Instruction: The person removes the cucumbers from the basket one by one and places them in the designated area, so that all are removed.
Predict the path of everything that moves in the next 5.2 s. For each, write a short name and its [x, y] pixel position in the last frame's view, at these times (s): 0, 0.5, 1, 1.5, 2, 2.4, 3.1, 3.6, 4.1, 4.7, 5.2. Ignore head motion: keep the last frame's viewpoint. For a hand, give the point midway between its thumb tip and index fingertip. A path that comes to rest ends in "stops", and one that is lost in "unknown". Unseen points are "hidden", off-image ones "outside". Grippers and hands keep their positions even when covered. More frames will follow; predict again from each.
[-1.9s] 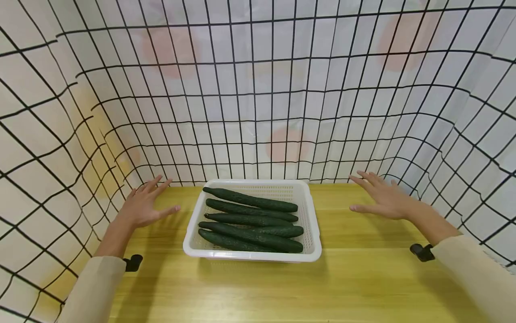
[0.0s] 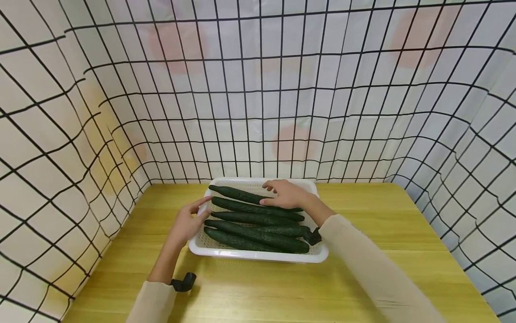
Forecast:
long dark green cucumber: [256, 198] [255, 199] [254, 199] [254, 200] [252, 190] [259, 178] [308, 178] [349, 182] [376, 189] [372, 203] [371, 206]
right hand: [265, 194] [265, 200] [265, 201] [264, 201] [263, 191] [272, 179] [315, 178] [354, 182] [382, 189] [374, 201] [370, 204]

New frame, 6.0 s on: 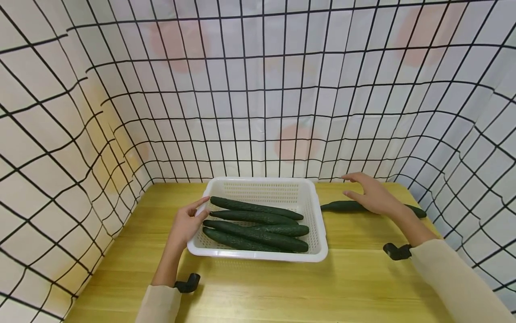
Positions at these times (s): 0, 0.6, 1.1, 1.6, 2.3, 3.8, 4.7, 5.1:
long dark green cucumber: [256, 207] [256, 207] [256, 207] [256, 207] [256, 207] [257, 198] [260, 182] [288, 182]
right hand: [345, 184] [307, 179] [280, 180] [266, 188] [268, 203] [264, 198] [267, 182] [292, 181]

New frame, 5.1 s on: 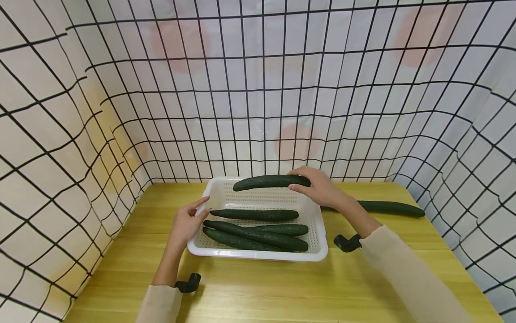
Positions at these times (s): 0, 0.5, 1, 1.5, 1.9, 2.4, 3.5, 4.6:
long dark green cucumber: [288, 181] [331, 183] [368, 193] [377, 206] [377, 213] stops
right hand: [292, 181] [331, 183] [368, 193] [381, 205] [375, 212] [373, 215] [326, 194] [273, 203]

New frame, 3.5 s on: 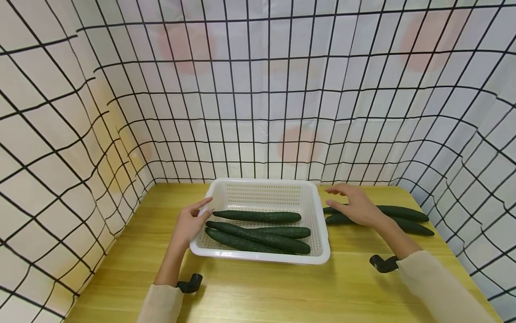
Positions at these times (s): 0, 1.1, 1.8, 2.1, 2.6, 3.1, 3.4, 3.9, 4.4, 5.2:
long dark green cucumber: [257, 216] [257, 216] [257, 216] [257, 216] [259, 218] [262, 217] [263, 216] [269, 206] [299, 198] [362, 208]
right hand: [329, 196] [275, 205] [275, 214] [277, 217] [278, 218] [273, 217] [275, 216] [281, 206] [311, 199] [370, 208]

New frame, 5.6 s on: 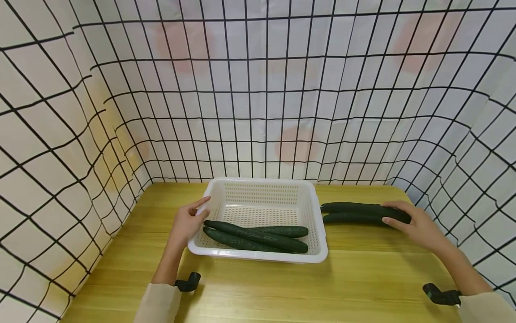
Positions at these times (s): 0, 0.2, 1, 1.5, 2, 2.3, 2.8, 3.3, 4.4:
long dark green cucumber: [377, 212] [381, 220] [374, 227] stops
right hand: [385, 212] [389, 219] [380, 228] [378, 223] [360, 208] [343, 203] [315, 202] [290, 207] [271, 226]

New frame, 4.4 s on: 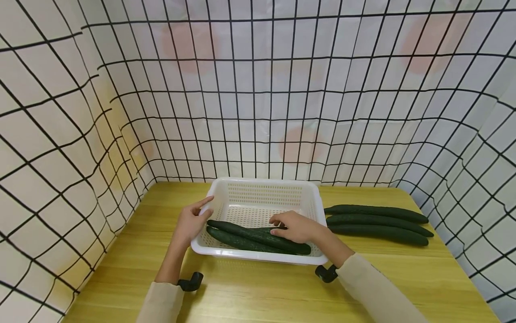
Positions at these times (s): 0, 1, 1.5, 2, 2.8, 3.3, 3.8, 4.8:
long dark green cucumber: [268, 231] [265, 225] [266, 221] [267, 221] [282, 204] [310, 207] [343, 212] [390, 231]
right hand: [273, 227] [273, 226] [274, 221] [274, 224] [295, 206] [324, 208] [354, 214] [398, 231]

